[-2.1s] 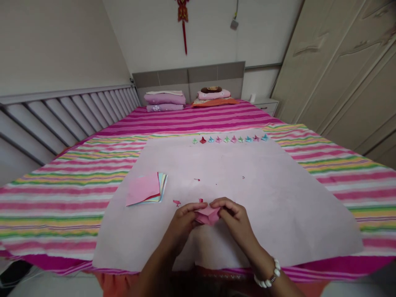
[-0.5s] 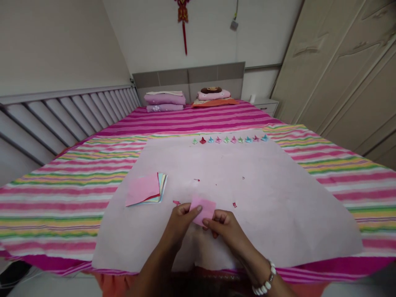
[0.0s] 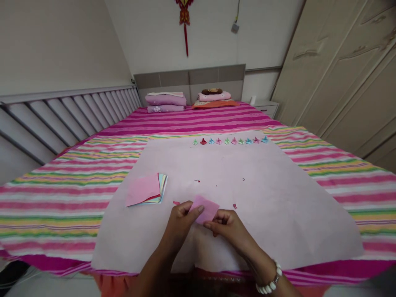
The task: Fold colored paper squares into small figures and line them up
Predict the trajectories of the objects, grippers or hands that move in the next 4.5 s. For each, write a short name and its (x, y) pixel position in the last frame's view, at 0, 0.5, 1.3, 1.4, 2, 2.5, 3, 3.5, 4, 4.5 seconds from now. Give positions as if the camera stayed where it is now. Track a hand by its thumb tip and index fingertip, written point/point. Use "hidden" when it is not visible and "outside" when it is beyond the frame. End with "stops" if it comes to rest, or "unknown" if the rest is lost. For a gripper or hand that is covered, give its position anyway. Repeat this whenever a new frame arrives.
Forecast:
left hand: (203, 206)/(201, 217) (203, 214)/(198, 192) (200, 207)/(206, 214) (204, 211)/(206, 215) (201, 207)/(204, 205) (203, 219)/(197, 194) (200, 219)/(194, 197) (205, 211)/(208, 214) (205, 217)/(211, 215) (205, 210)/(193, 198)
right hand: (203, 224)/(207, 226) (206, 219)/(214, 226) (205, 224)/(207, 226) (207, 224)/(207, 227) (206, 222)/(207, 229) (205, 220)/(208, 230) (204, 222)/(205, 230) (207, 217)/(210, 223) (215, 212)/(213, 216) (210, 209)/(213, 219)

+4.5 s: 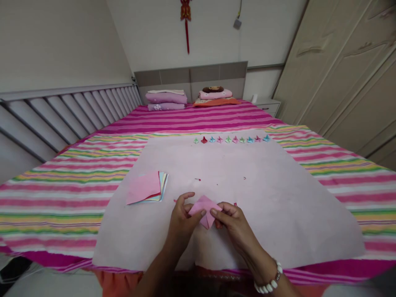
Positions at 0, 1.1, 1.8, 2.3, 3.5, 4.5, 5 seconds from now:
left hand: (206, 209)/(194, 196) (207, 213)/(206, 212) (204, 210)/(200, 214) (212, 215)/(211, 208) (206, 212)/(204, 222) (205, 208)/(205, 205) (206, 207)/(210, 213)
right hand: (211, 208)/(214, 218) (209, 212)/(209, 204) (213, 210)/(212, 215) (213, 207)/(212, 211) (212, 205)/(214, 214) (210, 206)/(211, 213) (209, 209)/(205, 213)

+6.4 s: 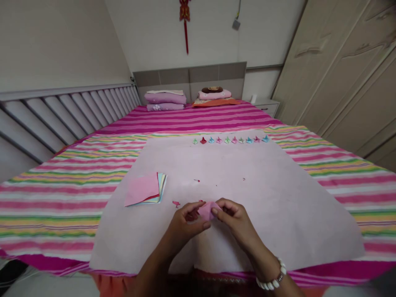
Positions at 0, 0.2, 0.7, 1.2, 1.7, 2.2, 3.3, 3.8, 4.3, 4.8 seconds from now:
left hand: (210, 223)/(208, 206) (210, 213)/(211, 207) (205, 202)/(206, 211) (207, 211)/(203, 200) (206, 213)/(205, 203) (204, 214)/(209, 209) (204, 210)/(205, 217) (206, 211)/(206, 214) (203, 209)/(204, 216) (201, 207)/(209, 211)
right hand: (212, 208)/(213, 214) (208, 214)/(209, 220) (200, 218)/(201, 225) (204, 216)/(207, 223) (204, 216)/(207, 223) (207, 212)/(209, 224) (205, 215)/(208, 217) (211, 204)/(210, 213) (216, 207)/(206, 196) (212, 207)/(212, 212)

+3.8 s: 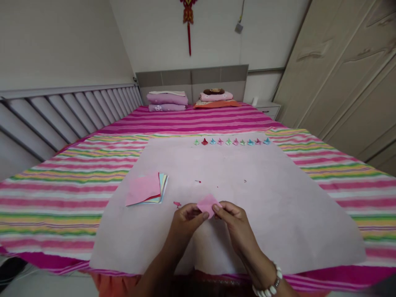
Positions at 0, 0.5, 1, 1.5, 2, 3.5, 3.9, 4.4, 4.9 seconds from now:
pink origami paper: (208, 205) (207, 209) (207, 210) (206, 209) (208, 217) (206, 209) (210, 216) (209, 218) (209, 209)
left hand: (208, 211)/(207, 215) (205, 210)/(206, 216) (203, 208)/(211, 212) (205, 213)/(205, 218) (204, 213)/(210, 209) (207, 213)/(208, 214) (208, 219)/(199, 216) (207, 217)/(201, 215) (210, 212)/(209, 209)
right hand: (213, 205)/(212, 214) (219, 208)/(208, 197) (214, 208)/(214, 213) (210, 210)/(212, 212) (210, 213)/(211, 210) (212, 206)/(214, 212) (212, 207)/(213, 218) (210, 211)/(209, 218) (207, 209)/(208, 217)

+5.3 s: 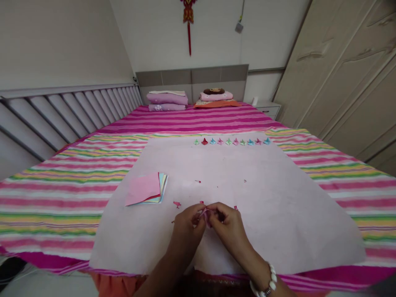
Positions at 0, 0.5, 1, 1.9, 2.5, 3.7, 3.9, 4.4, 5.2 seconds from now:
left hand: (208, 215)/(210, 207) (207, 217)/(208, 206) (207, 211)/(207, 209) (202, 202)/(200, 212) (204, 210)/(203, 207) (209, 214)/(205, 214) (208, 214)/(199, 214) (207, 212)/(204, 222) (205, 215)/(210, 203)
right hand: (207, 212)/(203, 212) (212, 208)/(209, 205) (206, 213)/(210, 219) (202, 214)/(207, 227) (208, 214)/(210, 205) (212, 215)/(209, 212) (209, 213)/(208, 201) (207, 213)/(209, 217) (208, 214)/(209, 214)

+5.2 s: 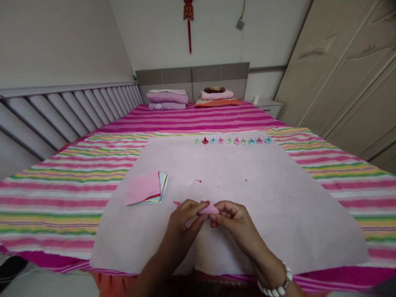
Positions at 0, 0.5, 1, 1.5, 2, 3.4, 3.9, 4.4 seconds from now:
pink origami paper: (209, 210) (208, 212) (207, 213) (207, 208) (211, 201) (209, 194) stops
left hand: (205, 215)/(211, 203) (205, 214)/(212, 212) (206, 213)/(209, 216) (206, 203)/(206, 211) (206, 201)/(207, 201) (205, 194)/(209, 195) (204, 193)/(206, 192) (202, 198)/(208, 194)
right hand: (209, 215)/(210, 214) (209, 214)/(212, 212) (209, 211)/(209, 217) (210, 202)/(211, 205) (213, 196)/(214, 198) (213, 192)/(212, 195) (216, 193)/(211, 196) (217, 194)/(212, 195)

